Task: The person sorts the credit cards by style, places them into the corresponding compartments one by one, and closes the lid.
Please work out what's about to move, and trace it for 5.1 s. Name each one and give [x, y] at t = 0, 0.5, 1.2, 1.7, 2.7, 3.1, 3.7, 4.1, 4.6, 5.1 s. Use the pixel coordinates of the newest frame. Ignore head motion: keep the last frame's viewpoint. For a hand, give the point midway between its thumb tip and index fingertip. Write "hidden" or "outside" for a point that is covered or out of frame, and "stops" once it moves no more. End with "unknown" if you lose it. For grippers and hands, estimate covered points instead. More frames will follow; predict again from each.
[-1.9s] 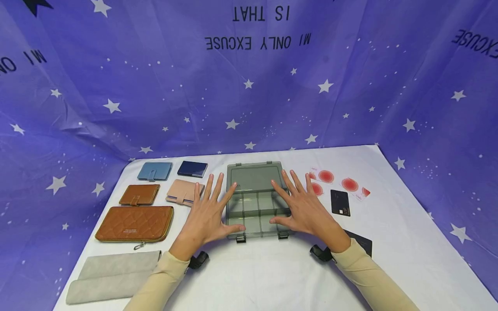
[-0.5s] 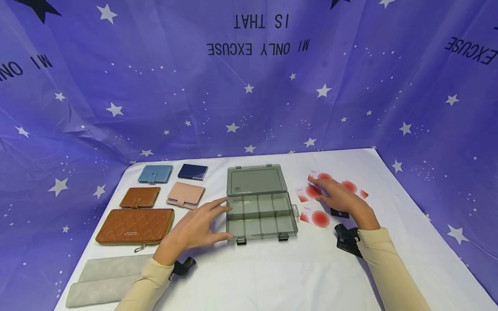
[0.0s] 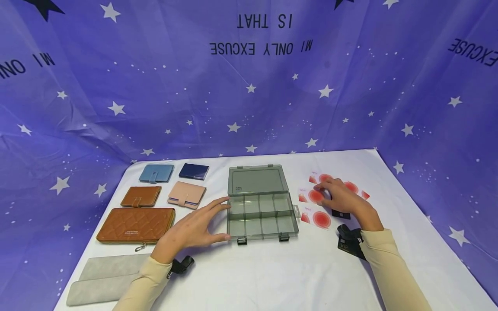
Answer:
red and white card: [311, 195] [314, 194] [284, 189] [260, 202] [244, 206] stops
right hand: [317, 197] [322, 192] [291, 183] [267, 197] [254, 204] [253, 206] [298, 178] [323, 177] [328, 181] [324, 179]

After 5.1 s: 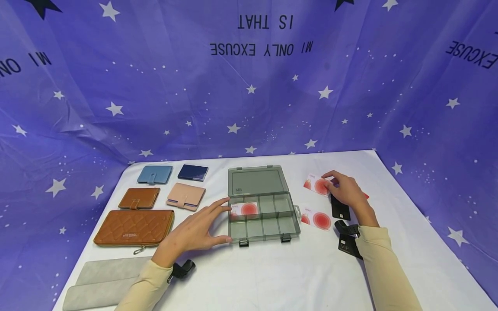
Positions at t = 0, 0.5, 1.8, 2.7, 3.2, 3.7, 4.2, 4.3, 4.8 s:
red and white card: [317, 184] [289, 184] [243, 209] [237, 210] stops
red and white card: [316, 219] [316, 219] [316, 219] [316, 219] [316, 219] [316, 219] [318, 217] [320, 218] [310, 196]
right hand: [324, 180] [296, 179] [254, 206] [282, 191] [319, 208] [323, 220] [327, 219] [328, 216] [318, 195]

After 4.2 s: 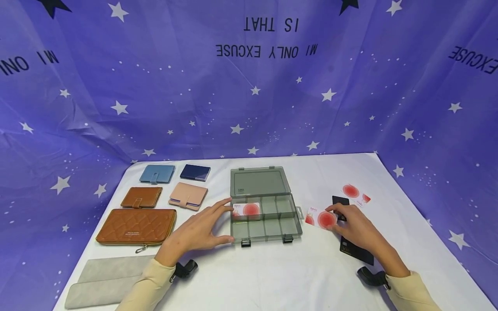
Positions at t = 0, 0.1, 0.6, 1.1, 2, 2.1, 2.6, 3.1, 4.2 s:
red and white card: [321, 219] [322, 219] [313, 197] [281, 197] [256, 205] [254, 207] [247, 209] stops
right hand: [329, 221] [330, 218] [321, 196] [288, 195] [261, 202] [259, 204] [255, 207] [255, 208] [346, 184]

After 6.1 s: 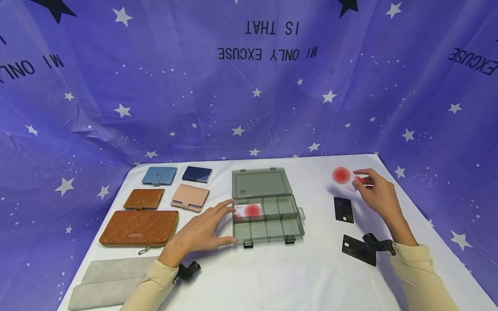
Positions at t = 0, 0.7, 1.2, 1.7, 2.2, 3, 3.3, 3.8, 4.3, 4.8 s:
red and white card: [346, 179] [279, 192] [260, 205] [249, 210] stops
black card: [343, 210] [343, 210] [343, 210] [343, 210] [343, 210] [343, 210] [342, 209] [339, 208] [335, 207] [297, 206]
right hand: [355, 178] [286, 188] [266, 202] [257, 209] [255, 207] [329, 196] [344, 204] [341, 209] [341, 207] [306, 202]

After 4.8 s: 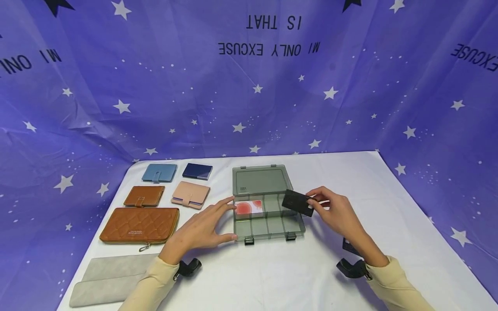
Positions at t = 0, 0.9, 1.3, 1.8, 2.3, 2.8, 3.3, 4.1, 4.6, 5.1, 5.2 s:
black card: [298, 203] [251, 226] [251, 228] [250, 227] [250, 227] [250, 227] [250, 227] [250, 227] hidden hidden hidden
black card: [349, 246] [349, 246] [349, 246] [349, 246] [359, 246] [361, 245] [351, 233] [265, 221] [253, 226] stops
left hand: [236, 223] [236, 223] [236, 223] [236, 223] [236, 223] [236, 223] [236, 223] [236, 223] [236, 223] [236, 216] [235, 205]
right hand: [307, 199] [256, 224] [261, 223] [319, 212] [361, 239] [366, 250] [358, 231] [271, 217] [259, 224] [261, 215] [268, 201]

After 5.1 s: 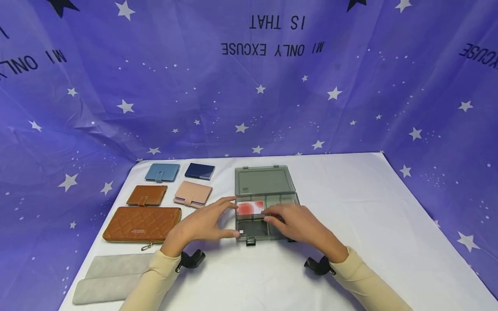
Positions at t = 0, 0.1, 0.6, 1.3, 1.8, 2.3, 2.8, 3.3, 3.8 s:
translucent gray organizer box lid: [265, 181] [265, 181] [265, 181] [267, 172] [271, 203] [270, 214] stops
left hand: [237, 217] [237, 205] [228, 178] [227, 164] [249, 211] [250, 238] [253, 233] stops
right hand: [263, 216] [270, 202] [294, 177] [303, 166] [298, 211] [294, 242] [292, 236] stops

